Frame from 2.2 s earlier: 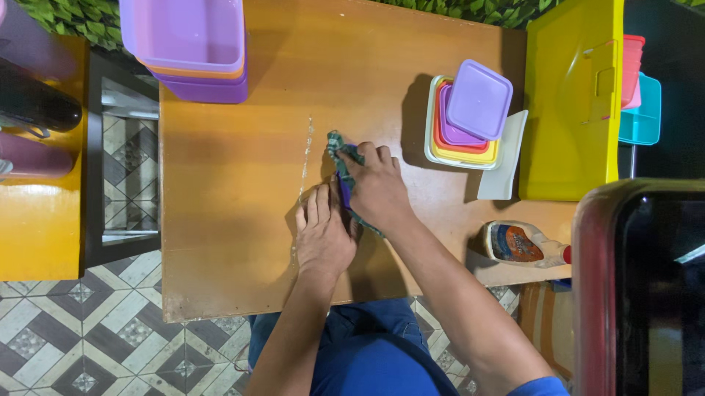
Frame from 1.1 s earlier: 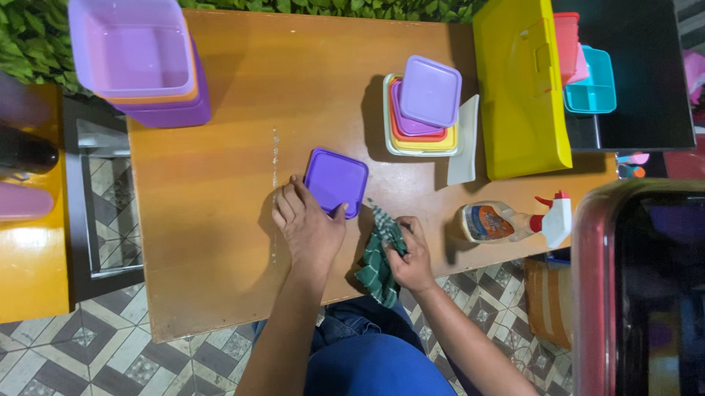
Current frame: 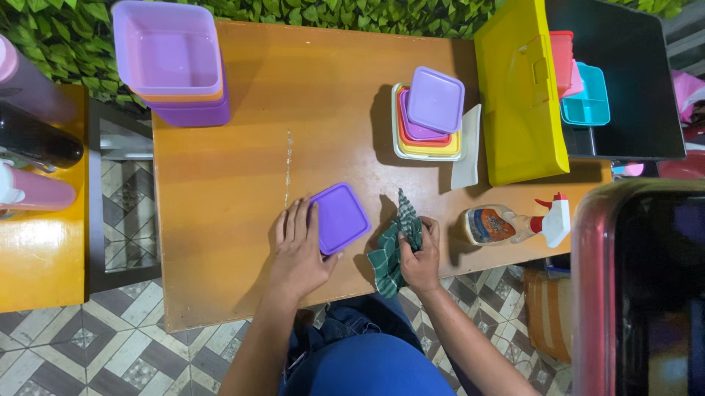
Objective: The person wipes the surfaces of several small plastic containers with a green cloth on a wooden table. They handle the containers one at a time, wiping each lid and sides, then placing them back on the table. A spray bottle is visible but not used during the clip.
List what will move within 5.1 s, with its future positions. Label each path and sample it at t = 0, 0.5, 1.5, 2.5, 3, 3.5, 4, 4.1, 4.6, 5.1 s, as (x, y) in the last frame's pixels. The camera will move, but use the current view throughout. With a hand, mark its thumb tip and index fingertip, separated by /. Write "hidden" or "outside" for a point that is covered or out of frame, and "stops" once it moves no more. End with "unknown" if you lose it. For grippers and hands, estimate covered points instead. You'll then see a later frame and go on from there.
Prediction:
dark purple square lid: (338, 218) (342, 202) (338, 196) (349, 199) (341, 208) (348, 201) (352, 199) stops
green checked cloth: (394, 244) (387, 238) (328, 207) (364, 248) (333, 195) (370, 212) (368, 254) (369, 239) (355, 226) (341, 224)
left hand: (340, 251)/(310, 201) (344, 239)/(307, 191) (337, 241)/(306, 189) (344, 235)/(329, 196) (340, 234)/(323, 196) (344, 232)/(323, 194) (348, 236)/(326, 192) (360, 255)/(343, 208) (366, 254)/(371, 225) (355, 251)/(352, 223)
right hand: (402, 235)/(404, 225) (396, 227)/(407, 207) (340, 208)/(331, 185) (365, 235)/(366, 224) (344, 194)/(334, 169) (378, 202)/(383, 192) (380, 238)/(380, 229) (383, 239)/(385, 227) (377, 231)/(377, 198) (375, 226)/(377, 201)

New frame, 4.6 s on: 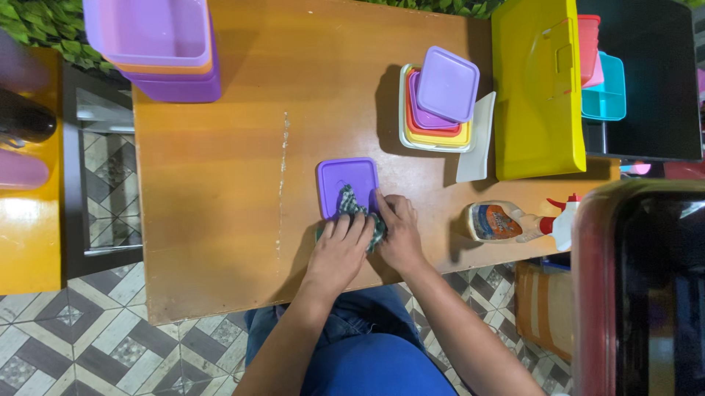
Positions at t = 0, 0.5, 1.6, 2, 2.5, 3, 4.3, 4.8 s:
dark purple square lid: (347, 189) (351, 185) (352, 184) (349, 195) (347, 215) (347, 207) (350, 207) (354, 206)
green checked cloth: (352, 218) (338, 215) (321, 150) (306, 161) (327, 162) (380, 229) (362, 201) (355, 229)
left hand: (364, 248)/(370, 218) (352, 244)/(350, 215) (338, 167)/(345, 151) (333, 178)/(338, 166) (336, 172)/(334, 153) (382, 236)/(363, 209) (363, 249)/(314, 193) (334, 239)/(319, 194)
right hand: (376, 224)/(377, 189) (374, 218)/(377, 192) (368, 211)/(380, 182) (376, 217)/(374, 181) (355, 225)/(366, 189) (381, 228)/(385, 205) (361, 217)/(369, 192) (361, 246)/(360, 223)

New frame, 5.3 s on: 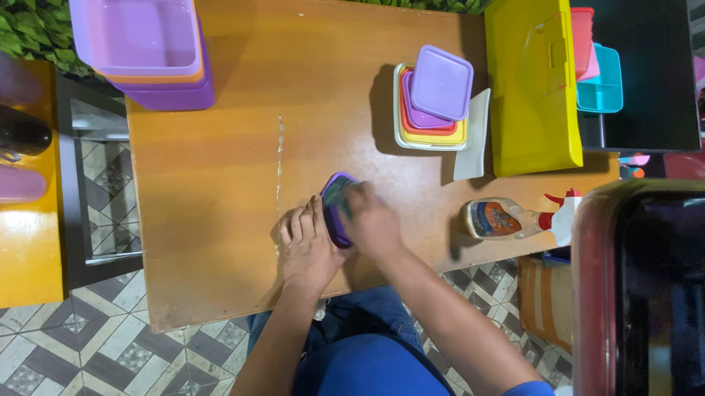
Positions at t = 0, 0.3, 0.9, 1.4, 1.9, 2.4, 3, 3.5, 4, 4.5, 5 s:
dark purple square lid: (347, 210) (347, 209) (271, 205) (198, 193) (204, 206) (198, 208) (184, 195) (177, 196) (188, 192) stops
green checked cloth: (339, 197) (360, 199) (403, 227) (403, 226) (369, 211) (250, 219) (236, 207) (256, 215) (402, 211) (426, 206) (441, 217)
left hand: (350, 248)/(314, 196) (364, 252)/(313, 198) (306, 242)/(228, 213) (248, 216)/(151, 206) (253, 229)/(158, 221) (241, 233)/(148, 223) (224, 228)/(138, 212) (225, 234)/(136, 213) (245, 266)/(190, 250) (326, 243)/(292, 220) (399, 140)/(392, 116)
right hand: (340, 209)/(347, 188) (359, 213)/(368, 188) (398, 229)/(408, 211) (400, 224)/(407, 209) (364, 216)/(375, 194) (252, 238)/(234, 205) (234, 223)/(219, 191) (257, 229)/(252, 198) (400, 223)/(407, 199) (421, 214)/(448, 189) (468, 115)/(463, 119)

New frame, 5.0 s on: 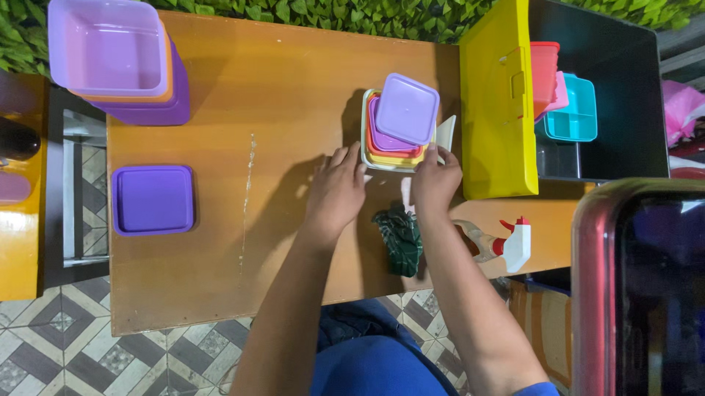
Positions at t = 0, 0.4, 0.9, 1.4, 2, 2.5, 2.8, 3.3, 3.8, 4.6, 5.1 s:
light lavender square lid: (408, 109) (407, 115) (405, 126) (345, 169) (310, 224) (315, 231) (318, 228) (317, 221) stops
spray bottle with red and white trigger: (489, 243) (489, 243) (489, 243) (489, 243) (489, 243) (489, 243) (483, 243) (470, 295) (370, 307) (477, 267) (471, 252)
left hand: (360, 165)/(355, 142) (379, 154)/(371, 124) (381, 151)/(374, 130) (319, 195)/(311, 190) (291, 246)/(284, 242) (307, 265)/(275, 213) (316, 260)/(286, 205) (318, 254)/(282, 200) stops
right hand: (430, 143)/(429, 147) (425, 142)/(423, 153) (422, 155)/(420, 163) (373, 192)/(375, 196) (338, 237)/(347, 241) (469, 286)/(476, 285) (484, 258)/(524, 234) (479, 284)/(478, 250) (353, 274)/(349, 259) (498, 262)/(512, 239) (485, 246)/(514, 224)

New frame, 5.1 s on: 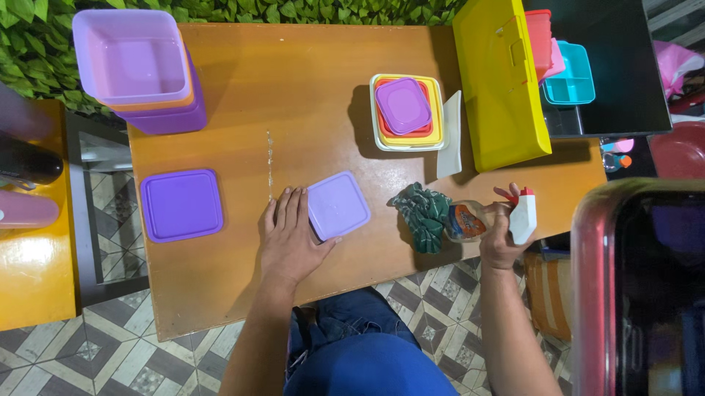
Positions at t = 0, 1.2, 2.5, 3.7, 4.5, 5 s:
green checked cloth: (421, 216) (356, 207) (324, 226) (331, 203) (342, 223) (331, 206)
left hand: (338, 239)/(300, 188) (333, 245)/(300, 195) (321, 229)/(306, 192) (347, 250)/(296, 208) (347, 248)/(297, 206) (339, 239)/(293, 206)
right hand: (500, 214)/(525, 189) (361, 214)/(368, 194) (330, 236)/(323, 224) (340, 217)/(341, 189) (351, 238)/(350, 211) (338, 223)/(343, 197)

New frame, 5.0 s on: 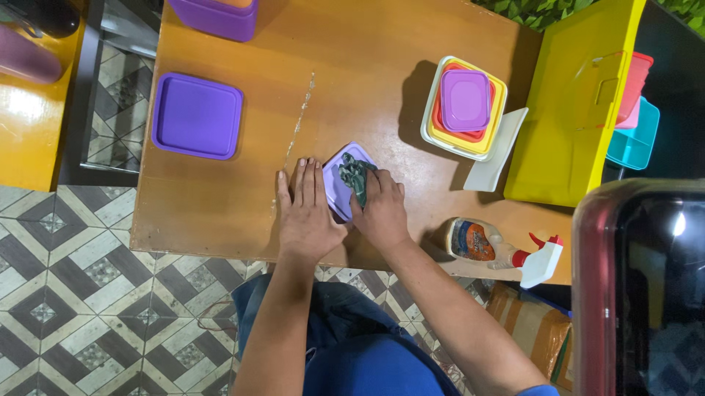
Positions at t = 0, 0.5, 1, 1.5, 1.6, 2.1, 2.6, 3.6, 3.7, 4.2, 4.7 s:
green checked cloth: (355, 177) (353, 184) (339, 172) (351, 212) (349, 216) (362, 207) (376, 179) (352, 153) (361, 157) (371, 201) (379, 168)
light lavender square lid: (351, 181) (355, 180) (355, 177) (357, 176) (356, 178) (359, 180) (355, 179) (346, 185) (348, 185) (359, 178) (362, 168)
left hand: (348, 214)/(313, 162) (352, 214)/(319, 162) (338, 216)/(319, 167) (334, 212)/(318, 164) (343, 213)/(317, 163) (362, 224)/(320, 163) (361, 222)/(320, 162) (356, 223)/(317, 163) (356, 223)/(319, 164) (359, 222)/(319, 164) (358, 213)/(325, 163)
right hand: (353, 196)/(368, 172) (356, 206)/(368, 176) (343, 195)/(346, 162) (363, 231)/(347, 214) (365, 233)/(353, 215) (369, 224)/(371, 199) (375, 192)/(386, 174) (354, 170)/(359, 144) (362, 173)/(371, 151) (373, 208)/(377, 201) (381, 182)/(389, 164)

